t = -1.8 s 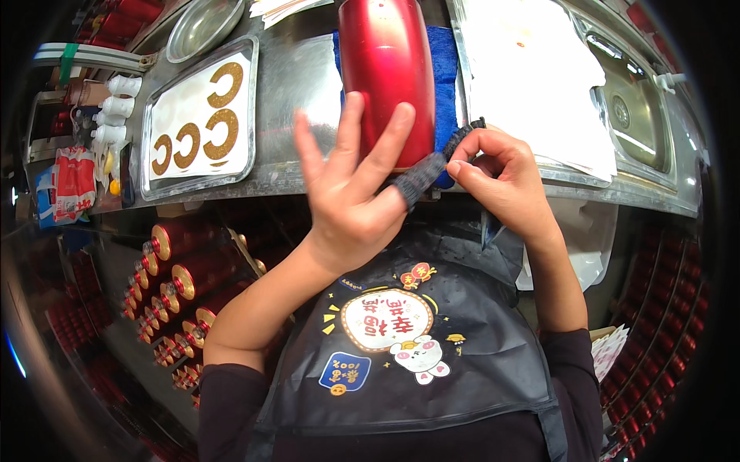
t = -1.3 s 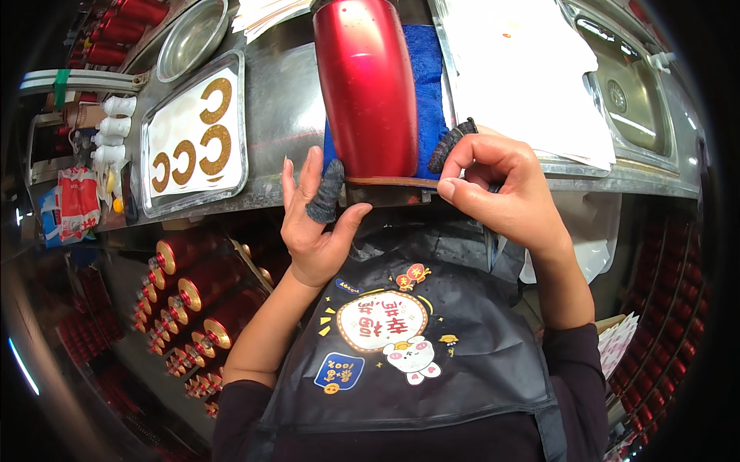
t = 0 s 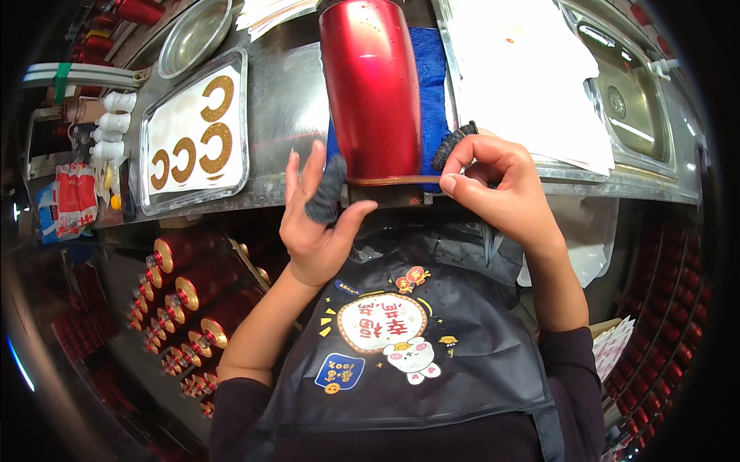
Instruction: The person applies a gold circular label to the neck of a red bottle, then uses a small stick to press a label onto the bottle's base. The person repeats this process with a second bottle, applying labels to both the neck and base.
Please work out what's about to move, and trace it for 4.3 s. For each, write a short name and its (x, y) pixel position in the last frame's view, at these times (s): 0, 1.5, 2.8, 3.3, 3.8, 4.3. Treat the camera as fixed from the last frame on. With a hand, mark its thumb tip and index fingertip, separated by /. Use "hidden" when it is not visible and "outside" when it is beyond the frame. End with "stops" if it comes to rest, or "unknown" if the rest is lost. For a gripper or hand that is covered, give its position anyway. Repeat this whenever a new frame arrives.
thin gold strip label: (393, 180) (402, 180) (380, 181) (398, 178) (358, 180) (377, 174)
dark blue squeegee card: (491, 245) (480, 238) hidden hidden (421, 242) (452, 245)
left hand: (371, 203)/(345, 164) (371, 200)/(366, 173) (360, 182)/(332, 129) (364, 226)/(344, 181) (370, 213)/(365, 180) (382, 188)/(399, 159)
right hand: (445, 183)/(455, 185) (433, 178)/(440, 180) (390, 181)/(423, 157) (375, 178)/(418, 153) (403, 165)/(418, 153) (451, 184)/(441, 164)

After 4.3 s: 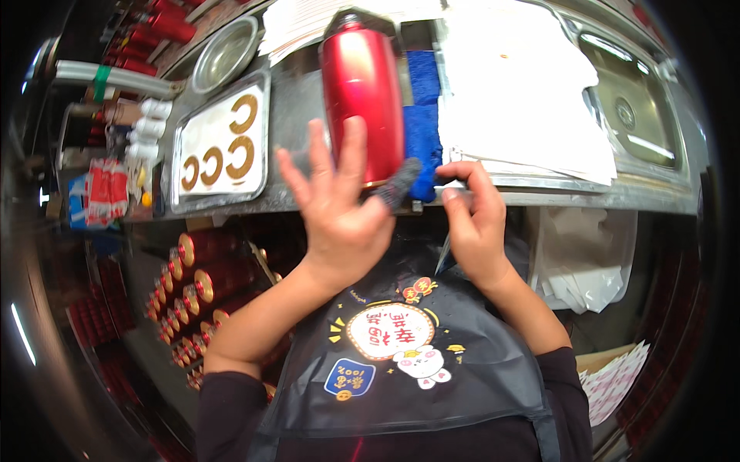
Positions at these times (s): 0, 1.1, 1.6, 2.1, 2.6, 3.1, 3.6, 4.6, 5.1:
red bottle: (363, 102) (377, 108) (374, 115) (377, 123) (378, 114) (374, 108) (361, 100) (372, 106) (369, 106)
thin gold strip label: (372, 185) (372, 193) (379, 202) (382, 208) (383, 202) (374, 193) (380, 189) (377, 193) (376, 192)
clear decal with gold characters: hidden hidden (501, 23) (539, 44) (565, 49) (526, 36) (389, 100) (376, 111) (373, 114)
dark blue squeegee card: (445, 254) hidden (521, 150) (601, 146) (599, 97) (626, 93) (502, 69) (455, 180) hidden
left hand: (383, 199)/(395, 172) (393, 187)/(363, 127) (397, 200)/(357, 132) (397, 207)/(366, 138) (405, 204)/(365, 134) (385, 195)/(348, 127) (355, 161)/(347, 123) (367, 166)/(328, 92) (371, 178)/(340, 93)
right hand: (446, 196)/(436, 177) (423, 240)/(397, 211) (518, 92)/(509, 70) (598, 102)/(578, 76) (599, 56)/(603, 62) (563, 3)/(570, 2) (377, 46)/(394, 35) (415, 173)/(411, 78) (404, 177)/(389, 95)

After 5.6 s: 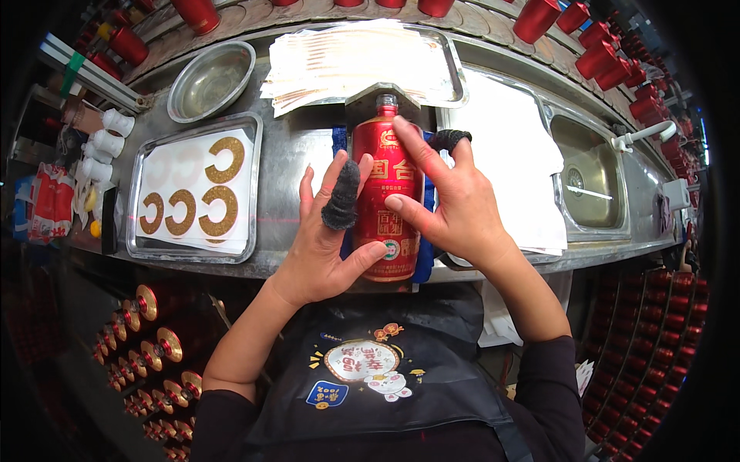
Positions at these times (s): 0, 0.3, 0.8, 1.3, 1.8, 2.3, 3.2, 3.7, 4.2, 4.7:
dark blue squeegee card: hidden hidden hidden hidden (456, 283) (485, 227) (424, 103) (441, 145) (383, 296) (442, 144)
right hand: (393, 209)/(397, 134) (397, 239)/(392, 165) (396, 239)/(392, 162) (412, 234)/(415, 164) (410, 263)/(415, 176) (485, 173)/(478, 151) (419, 104)/(420, 77) (439, 138)/(448, 118) (393, 310)/(376, 320) (439, 150)/(449, 142)

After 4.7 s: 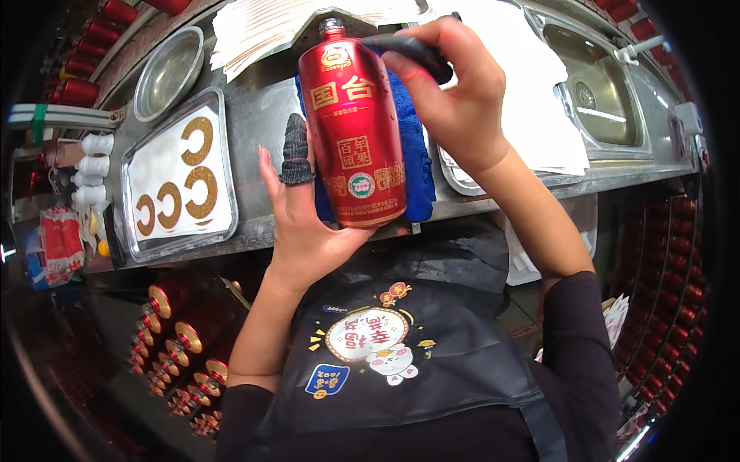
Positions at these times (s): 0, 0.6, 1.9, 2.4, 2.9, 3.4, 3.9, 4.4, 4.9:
clear decal with gold characters: (350, 133) (323, 141) (392, 128) (394, 170) (392, 151) (390, 135) (368, 132) (338, 147) (325, 143)
dark blue squeegee card: (399, 52) (409, 188) (368, 232) (439, 193) (397, 191) (374, 252) (369, 18) (368, 259) (404, 173)
left hand: (382, 212)/(312, 121) (383, 222)/(316, 136) (383, 201)/(315, 140) (390, 204)/(320, 138) (386, 206)/(322, 138) (370, 211)/(313, 148) (389, 220)/(321, 141) (376, 223)/(311, 144) (378, 218)/(325, 145)
right hand: (398, 60)/(405, 47) (405, 186)/(425, 177) (372, 233)/(351, 212) (395, 207)/(403, 176) (404, 201)/(395, 182) (388, 242)/(381, 238) (366, 46)/(367, 31) (384, 219)/(379, 216) (426, 189)/(417, 161)

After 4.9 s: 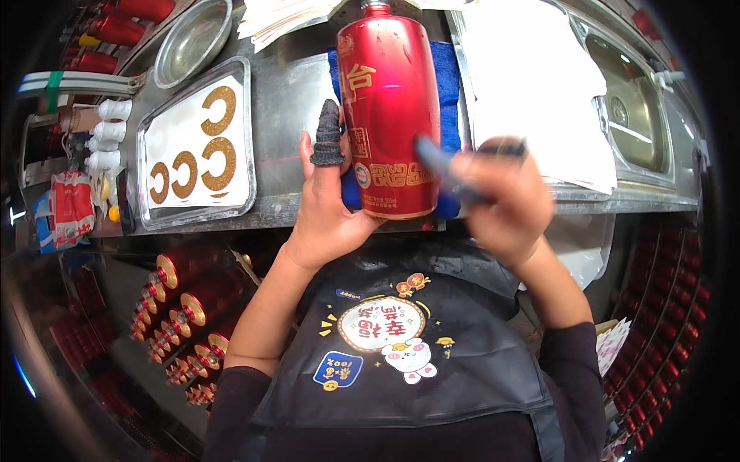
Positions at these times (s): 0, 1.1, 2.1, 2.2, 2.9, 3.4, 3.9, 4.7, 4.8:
red bottle: (388, 115) (397, 115) (400, 112) (404, 111) (395, 114) (393, 102) (396, 118) (399, 179) (330, 352)
thin gold strip label: (400, 215) (405, 209) (409, 206) (413, 204) (412, 210) (407, 213) (403, 217) (447, 255) hidden
clear decal with gold characters: (361, 125) (400, 113) (411, 107) (412, 107) (398, 115) (391, 100) (397, 123) (411, 183) (367, 364)
dark blue squeegee card: (442, 167) (458, 250) (443, 250) (456, 254) (446, 285) hidden hidden hidden hidden
left hand: (406, 209)/(359, 126) (375, 180)/(342, 114) (387, 197)/(333, 127) (378, 200)/(330, 130) (390, 207)/(340, 132) (375, 219)/(362, 149) (346, 65)/(353, 53) (317, 91)/(302, 85) (262, 342)/(239, 325)
right hand: (461, 188)/(459, 158) (429, 192)/(444, 169) (418, 202)/(444, 170) (439, 198)/(452, 170) (441, 252)/(440, 223) (408, 187)/(391, 156) (470, 69)/(460, 42) (443, 225)/(427, 146) (432, 236)/(377, 264)

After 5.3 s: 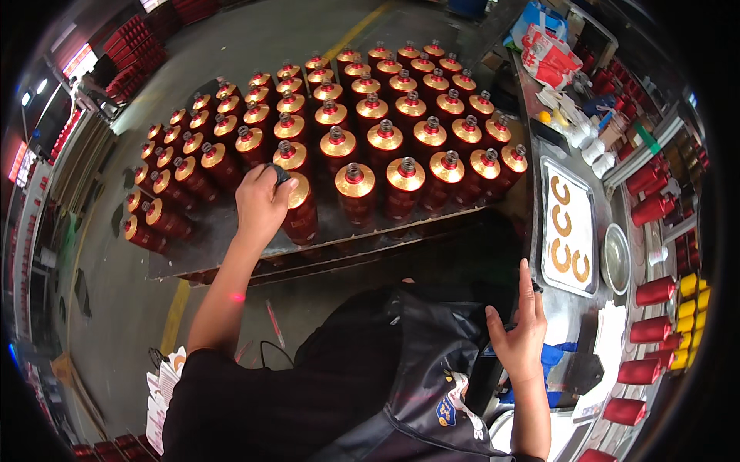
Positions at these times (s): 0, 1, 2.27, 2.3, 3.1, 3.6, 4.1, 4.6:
red bottle: hidden (683, 289) (633, 294) (634, 295) (611, 316) (591, 325) (599, 323) (597, 319)
gold C-shaped label: (580, 266) (580, 266) (580, 266) (580, 266) (580, 266) (567, 215) (565, 200) (569, 194)
left hand: (295, 182)/(279, 185) (594, 247)/(604, 217) (633, 286)/(633, 268) (628, 296)/(630, 274) (594, 305)/(613, 295) (562, 206)/(566, 182) (564, 183)/(564, 172) (569, 181)/(568, 173)
right hand: (498, 314)/(528, 262) (528, 394)/(562, 375) (576, 347)/(602, 346) (576, 344)/(604, 344) (574, 322)/(596, 338) (564, 328)/(586, 339) (573, 326)/(604, 333) (575, 320)/(605, 329)

